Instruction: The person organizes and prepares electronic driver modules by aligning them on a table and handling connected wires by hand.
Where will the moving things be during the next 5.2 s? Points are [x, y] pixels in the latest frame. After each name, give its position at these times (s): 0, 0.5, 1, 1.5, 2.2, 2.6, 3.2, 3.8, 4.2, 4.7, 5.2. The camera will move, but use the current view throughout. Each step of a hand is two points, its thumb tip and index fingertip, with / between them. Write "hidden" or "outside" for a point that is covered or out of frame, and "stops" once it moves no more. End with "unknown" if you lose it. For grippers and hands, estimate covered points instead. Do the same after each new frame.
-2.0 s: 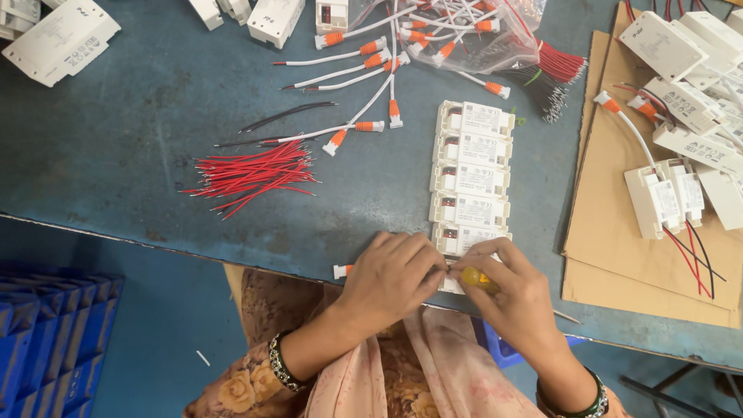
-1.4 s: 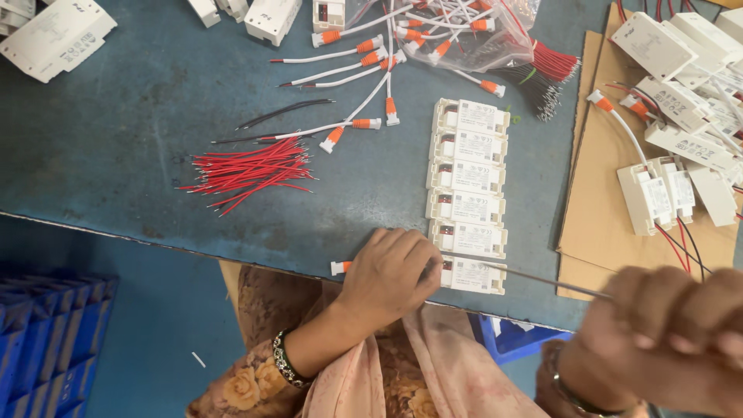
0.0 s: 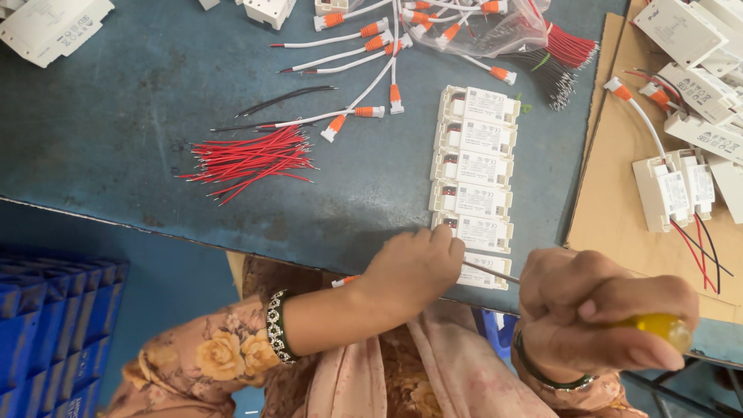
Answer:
yellow-handled screwdriver: [639, 323] [638, 328] [641, 332] [651, 328] [612, 277] [528, 253] [509, 272] [498, 276] [497, 284] [500, 290] [512, 288]
white cable with orange connector: [389, 269] [374, 272] [387, 269] [380, 251] [384, 235] stops
white cable with orange connector: [322, 117] [322, 117] [322, 117] [322, 117] [336, 75] [418, 212] [433, 265] [420, 275] [422, 281] [424, 285] [401, 283]
left hand: [439, 263]/[441, 258] [436, 261]/[437, 259] [426, 275]/[438, 262] [425, 274]/[434, 262] [369, 76]/[362, 62] [403, 208]/[390, 195] [442, 273]/[445, 270] [441, 277]/[441, 268] [438, 280]/[440, 286] [435, 277]/[441, 288] [447, 286]/[442, 279]
right hand: [674, 355]/[613, 291] [668, 367]/[602, 302] [676, 374]/[605, 308] [683, 370]/[614, 305] [561, 268]/[556, 259] [486, 249]/[483, 230] [464, 268]/[461, 254] [456, 274]/[452, 270] [455, 281]/[453, 276] [458, 285]/[459, 280] [470, 279]/[462, 272]

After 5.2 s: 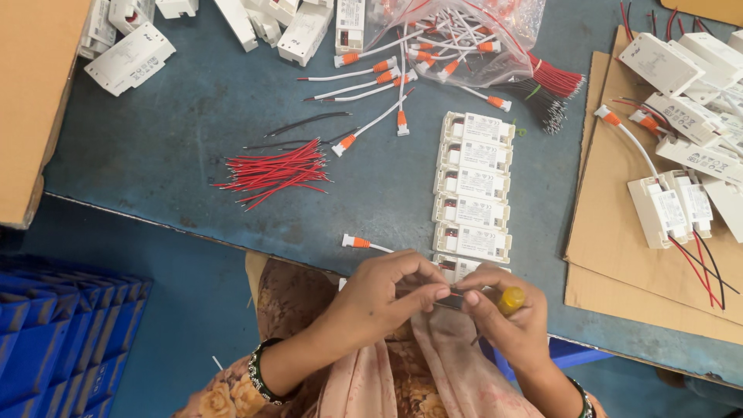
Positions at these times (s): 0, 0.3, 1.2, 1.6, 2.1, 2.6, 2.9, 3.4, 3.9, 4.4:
yellow-handled screwdriver: [510, 302] [517, 295] [513, 294] [660, 289] [668, 260] [625, 277] [629, 302] [633, 296] [650, 250] [634, 241]
white cable with orange connector: [404, 293] [403, 291] [412, 262] [392, 235] [392, 234] [391, 233] [390, 231] stops
left hand: [445, 293]/[441, 289] [445, 289]/[442, 282] [452, 273]/[444, 265] [441, 237]/[432, 233] [440, 235]/[433, 233] [439, 235]/[434, 236] [439, 235]/[434, 235] [433, 240]/[436, 241] stops
right hand: [470, 293]/[463, 287] [487, 289]/[465, 283] [473, 284]/[471, 281] outside/[677, 310] outside/[629, 269] [679, 310]/[597, 270] [657, 331]/[588, 286] [664, 321]/[594, 281] [695, 274]/[630, 238] [666, 255]/[607, 233]

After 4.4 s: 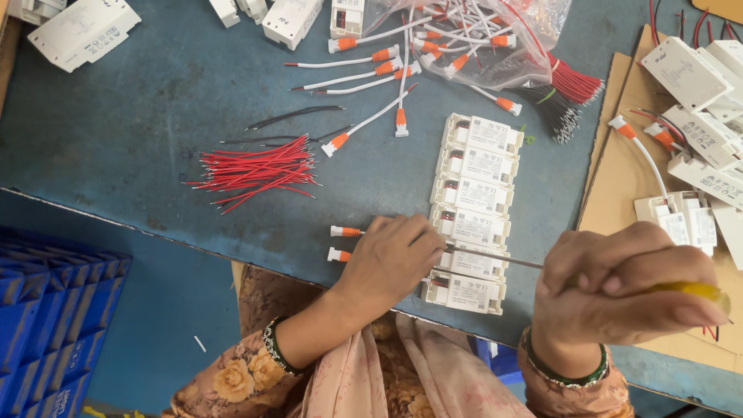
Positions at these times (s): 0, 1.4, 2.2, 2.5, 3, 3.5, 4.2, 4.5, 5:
yellow-handled screwdriver: [668, 290] [664, 288] [663, 287] [669, 289] [655, 296] [676, 287] [659, 309] [645, 312] [670, 294]
white cable with orange connector: [383, 236] [390, 244] [400, 237] [401, 238] [407, 233] [399, 240] [398, 238] [399, 237] [399, 243]
right hand: [710, 319]/[633, 272] [677, 292]/[599, 264] [665, 290]/[595, 265] [675, 293]/[598, 266] [660, 300]/[594, 276] [687, 303]/[611, 269] [678, 328]/[597, 290] [659, 322]/[584, 287] [694, 321]/[628, 276]

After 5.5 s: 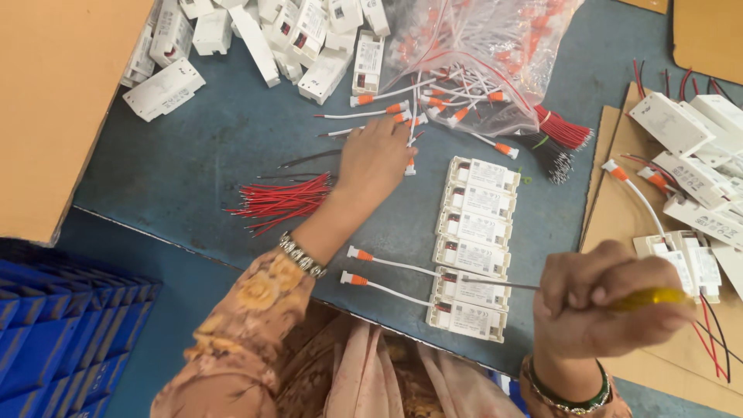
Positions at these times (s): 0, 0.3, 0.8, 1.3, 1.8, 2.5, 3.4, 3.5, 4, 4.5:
yellow-handled screwdriver: [636, 300] [645, 244] [534, 303] [529, 313] [497, 318] [492, 311] [479, 323] [479, 324] [484, 334] [500, 337]
white cable with orange connector: [383, 157] [400, 172] [423, 288] [416, 305] [409, 315] [403, 318] [400, 313] [401, 314] [397, 339] [395, 325]
left hand: [411, 151]/[404, 133] [430, 167]/[425, 161] [449, 298]/[450, 288] [438, 314]/[438, 301] [437, 321]/[431, 310] [427, 323]/[424, 319] [419, 304]/[418, 309] [421, 305]/[420, 312] [417, 313]/[429, 324] [425, 330]/[429, 321]
right hand: [695, 319]/[614, 286] [594, 235]/[580, 235] [482, 288]/[484, 280] [479, 309]/[477, 299] [453, 315]/[453, 312] [449, 319]/[446, 315] [439, 315]/[441, 303] [437, 316]/[438, 304] [447, 323]/[448, 317] [454, 331]/[451, 321]

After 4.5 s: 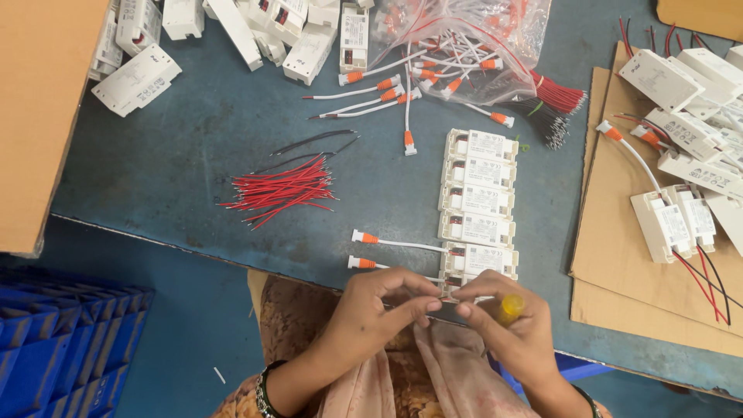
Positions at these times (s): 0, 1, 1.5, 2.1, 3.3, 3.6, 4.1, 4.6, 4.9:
yellow-handled screwdriver: [510, 308] [496, 303] [725, 266] [655, 170] [636, 193] [636, 192] [638, 207] [649, 186] [636, 189]
white cable with orange connector: [404, 304] [401, 307] [392, 214] [396, 212] [399, 209] stops
left hand: [436, 307]/[438, 298] [440, 308]/[429, 301] [444, 214]/[438, 213] [445, 211]/[439, 209] [448, 207]/[439, 205] [447, 206]/[439, 207] [449, 214]/[445, 212] [451, 219]/[450, 216] [452, 220]/[452, 216]
right hand: [463, 306]/[459, 297] [465, 299]/[465, 297] outside/[724, 271] [669, 161]/[607, 184] [621, 185]/[581, 203] [616, 184]/[580, 198] [628, 203]/[587, 211] [633, 173]/[595, 193] [620, 174]/[582, 195]

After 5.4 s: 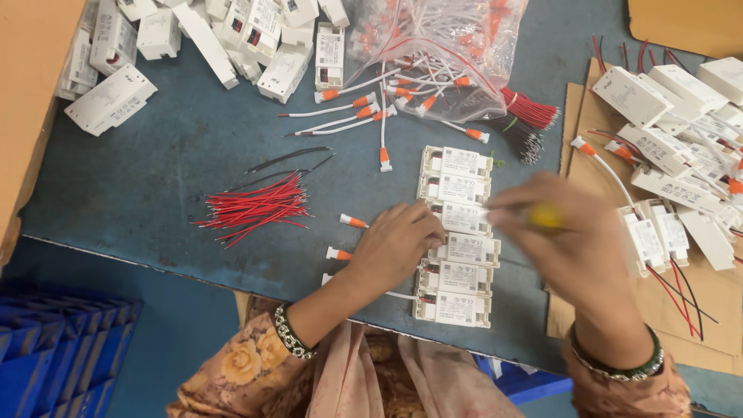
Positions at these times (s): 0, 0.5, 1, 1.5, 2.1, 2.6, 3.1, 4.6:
yellow-handled screwdriver: [544, 217] [468, 252] [460, 251] [690, 231] [607, 218] [609, 221] [581, 244] [576, 232]
white cable with orange connector: [389, 232] [387, 232] [386, 235] [381, 245] [384, 245] [382, 245] [379, 242] [384, 249]
right hand: [503, 222]/[504, 212] [457, 255]/[454, 236] [450, 256]/[457, 240] [636, 235]/[614, 231] [660, 209]/[579, 236] [655, 216]/[579, 242] [609, 239]/[551, 260] [608, 224]/[542, 253]

